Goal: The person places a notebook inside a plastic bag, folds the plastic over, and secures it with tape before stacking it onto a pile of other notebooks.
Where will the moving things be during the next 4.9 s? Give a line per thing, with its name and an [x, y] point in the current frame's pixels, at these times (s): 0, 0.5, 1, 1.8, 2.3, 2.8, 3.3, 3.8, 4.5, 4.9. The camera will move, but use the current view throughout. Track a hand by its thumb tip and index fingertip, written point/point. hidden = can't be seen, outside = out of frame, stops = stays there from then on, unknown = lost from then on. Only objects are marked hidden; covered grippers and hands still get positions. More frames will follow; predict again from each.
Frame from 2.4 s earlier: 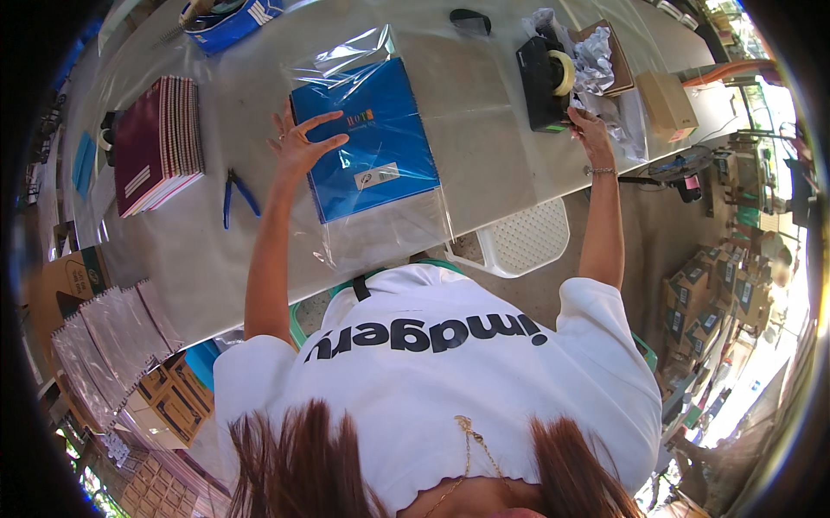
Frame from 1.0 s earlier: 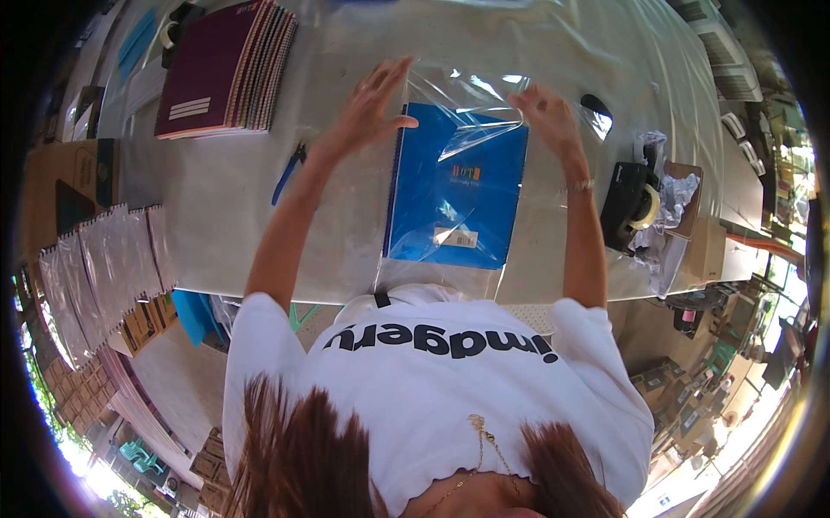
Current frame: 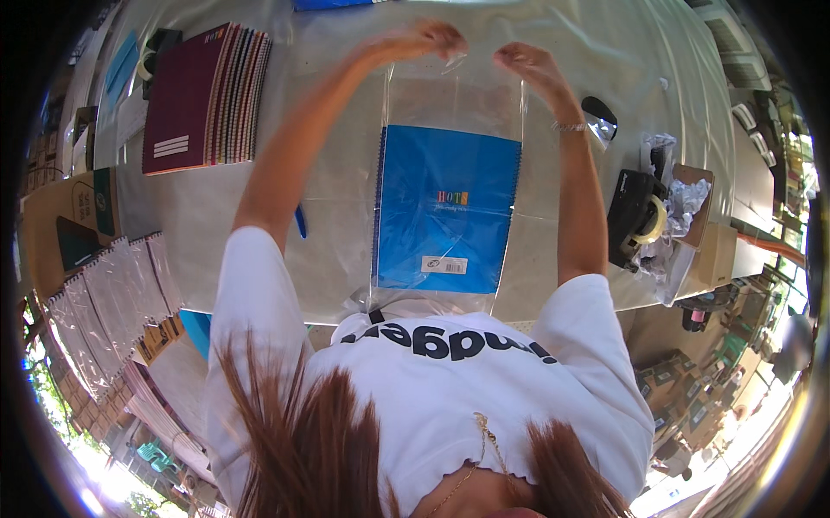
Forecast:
clear plastic wrapping sheet: [449, 184] [446, 193] [446, 197] [447, 203] [443, 206] [445, 212] [444, 219] [439, 225] stops
left hand: [451, 55]/[448, 55] [423, 145]/[388, 94] [417, 144]/[413, 115] [439, 111]/[437, 91] [496, 150]/[469, 129] [450, 135]/[446, 109] [452, 138]/[442, 133] [434, 130]/[438, 124] [413, 161]/[450, 137] [427, 167]/[455, 146]
right hand: [499, 61]/[501, 60] [491, 152]/[530, 114] [489, 145]/[500, 122] [481, 128]/[483, 130] [455, 93]/[462, 88] [462, 104]/[461, 101] [476, 138]/[473, 126] [630, 223]/[635, 219] [623, 262]/[616, 262] [541, 195]/[535, 196]

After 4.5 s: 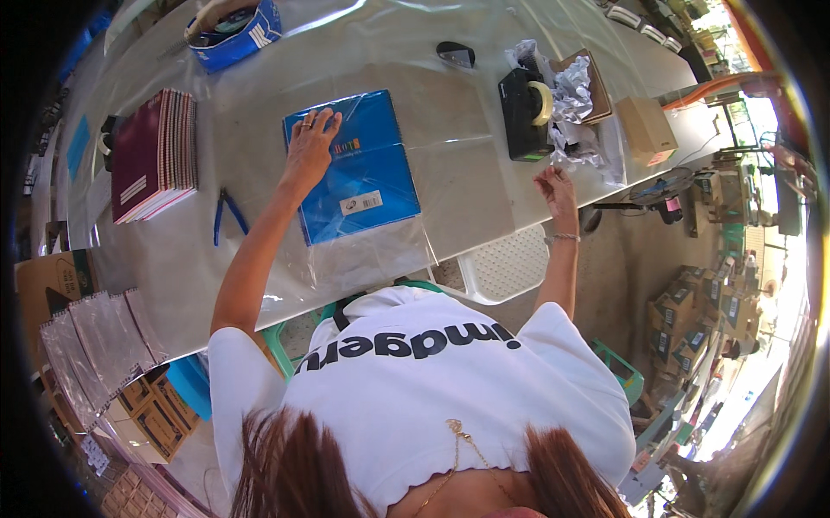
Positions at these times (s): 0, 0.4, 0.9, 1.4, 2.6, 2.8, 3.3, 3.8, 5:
left hand: [317, 143]/[338, 113] [330, 144]/[344, 117] [339, 115]/[344, 96] [325, 248]/[313, 215] [292, 253]/[289, 222] [308, 247]/[320, 202] [339, 233]/[332, 202] [339, 249]/[356, 229] [354, 223]/[349, 207]
right hand: [550, 162]/[545, 166] [423, 118]/[423, 127] [357, 112]/[371, 119] [415, 246]/[405, 216] [445, 217]/[414, 181] [422, 225]/[387, 186] [405, 220]/[385, 194] [408, 233]/[383, 226] [373, 212]/[364, 201]

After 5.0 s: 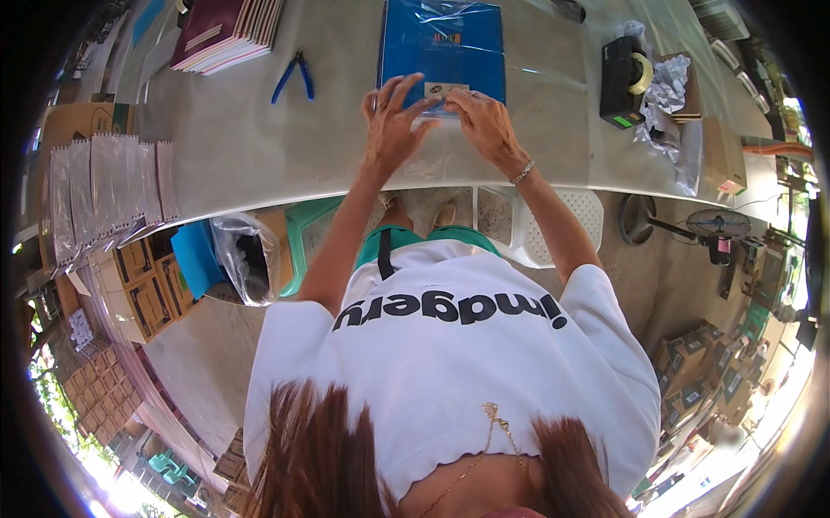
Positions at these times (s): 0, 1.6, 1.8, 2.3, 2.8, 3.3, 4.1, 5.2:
stack of spiral notebooks with blue cover: [442, 58] [438, 63] [439, 60] [437, 63] [438, 64] [346, 21] [47, 227] hidden
clear plastic wrapping sheet: [442, 61] [439, 64] [439, 62] [437, 64] [437, 64] [334, 23] [47, 227] hidden
left hand: [430, 116]/[430, 97] [441, 96]/[424, 81] [442, 95]/[415, 74] [431, 125]/[423, 91] [419, 112]/[433, 110] [283, 120]/[347, 91] [51, 290]/[43, 299] [264, 88]/[270, 82]
right hand: [454, 111]/[448, 97] [550, 105]/[550, 108] [459, 90]/[463, 86] [460, 84]/[488, 70] [422, 1]/outside outside [79, 209]/[52, 226] [416, 120]/[424, 101]

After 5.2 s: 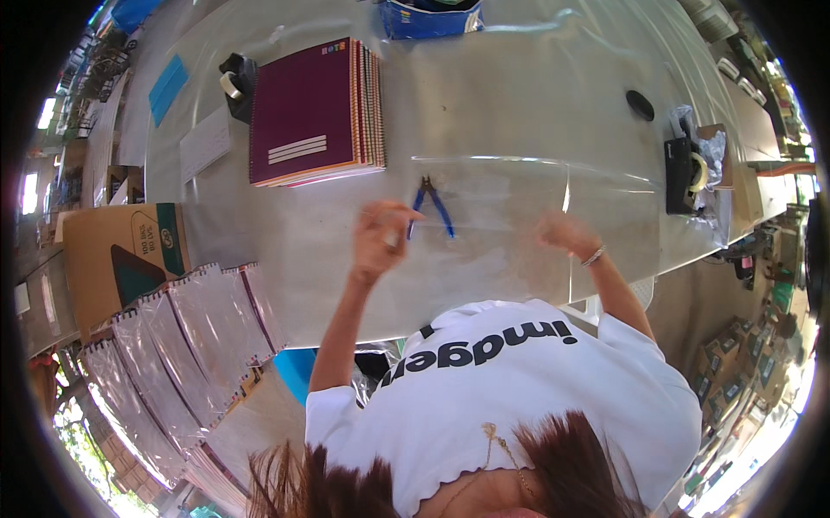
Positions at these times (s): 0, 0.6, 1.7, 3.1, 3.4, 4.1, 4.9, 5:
stack of spiral notebooks with maroon and blue covers: [311, 110] [311, 110] [311, 110] [313, 108] [316, 109] [305, 104] [331, 135] [331, 139]
clear plastic wrapping sheet: [499, 227] [573, 226] [578, 169] [541, 195] stops
small black cutter: [639, 105] [639, 105] [630, 102] [605, 93] stops
left hand: [402, 222]/[412, 218] [491, 214]/[485, 203] [554, 137]/[549, 113] [253, 143]/[247, 143] [258, 146]/[258, 146] [253, 146]/[259, 145] [268, 188]/[263, 186] [268, 203]/[269, 189]
right hand: [538, 241]/[538, 218] [599, 217]/[601, 199] [631, 82]/[633, 83] [381, 128]/[377, 137] [366, 126]/[360, 131] [349, 81]/[340, 104] [396, 155]/[390, 139] [410, 159]/[406, 132]

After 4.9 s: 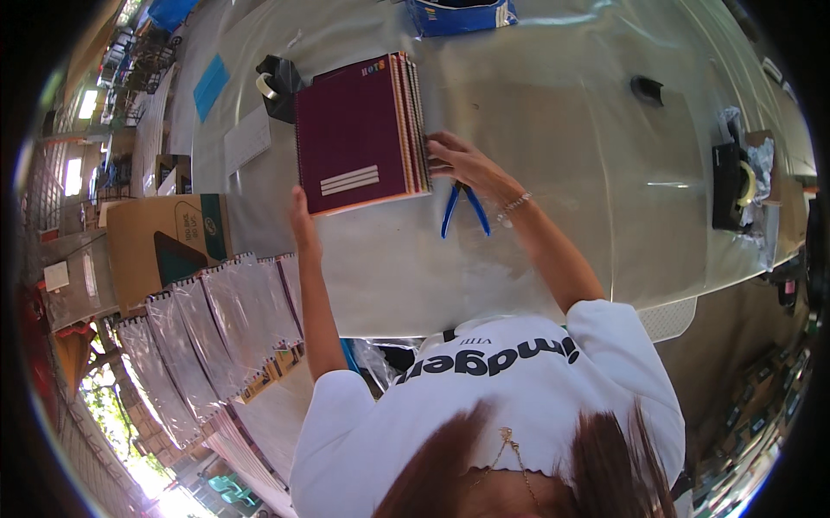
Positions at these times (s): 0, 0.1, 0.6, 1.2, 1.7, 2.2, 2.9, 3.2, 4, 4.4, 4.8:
stack of spiral notebooks with maroon and blue covers: [359, 136] [363, 140] [375, 148] [643, 211] [637, 199] [625, 216] [617, 190] [603, 177] [600, 179] [607, 184] [607, 184]
clear plastic wrapping sheet: [577, 194] [577, 194] [577, 194] [577, 194] [577, 194] [577, 194] [577, 194] [577, 194] [577, 194] [577, 194] [583, 221]
blue-handled pliers: [463, 206] [463, 206] [463, 206] [463, 206] [463, 206] [463, 206] [463, 206] [463, 206] [463, 206] [463, 202] [437, 198]
left hand: [301, 186]/[299, 183] [302, 200]/[305, 187] [340, 195]/[306, 182] [605, 252]/[567, 188] [587, 248]/[561, 205] [578, 262]/[554, 222] [604, 189]/[561, 164] [576, 172]/[551, 163] [573, 171]/[533, 160] [475, 197]/[450, 184] [428, 201]/[422, 203]
right hand: [425, 157]/[421, 139] [441, 160]/[437, 133] [441, 141]/[406, 131] [666, 234]/[668, 210] [649, 240]/[649, 214] [645, 245]/[645, 222] [653, 195]/[640, 176] [640, 181]/[630, 171] [639, 187]/[639, 166] [540, 226]/[539, 206] [481, 245]/[486, 240]

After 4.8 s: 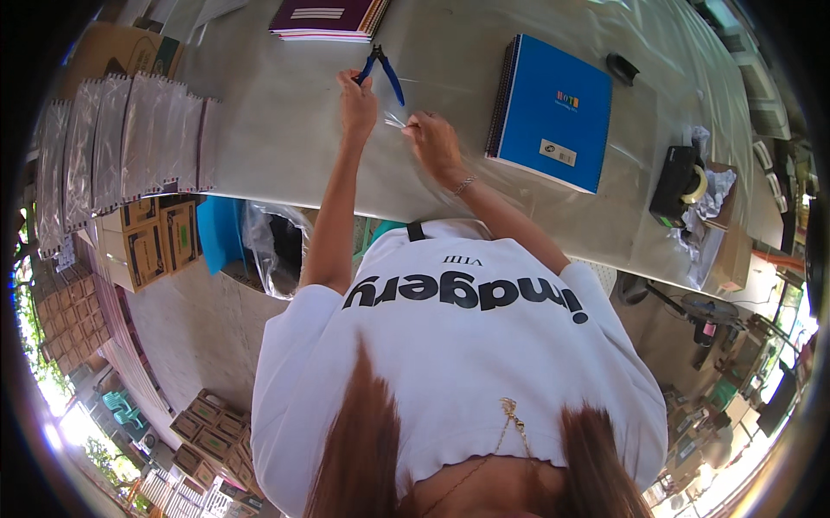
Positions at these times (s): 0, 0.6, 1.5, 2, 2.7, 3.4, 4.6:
clear plastic wrapping sheet: [519, 142] [518, 141] [518, 144] [518, 142] [551, 149] [532, 163] [539, 156]
blue-handled pliers: [380, 73] [387, 125] [383, 123] [377, 124] [411, 115] [401, 126] [401, 126]
left hand: [370, 75]/[364, 78] [401, 129]/[398, 137] [405, 131]/[394, 139] [393, 130]/[384, 142] [403, 106]/[389, 94] [424, 103]/[419, 102] [429, 90]/[421, 81]
right hand: [406, 131]/[413, 128] [416, 126]/[419, 123] [409, 142]/[409, 126] [433, 118]/[433, 118] [459, 132]/[453, 119] [619, 177]/[632, 173] [651, 184]/[656, 186]

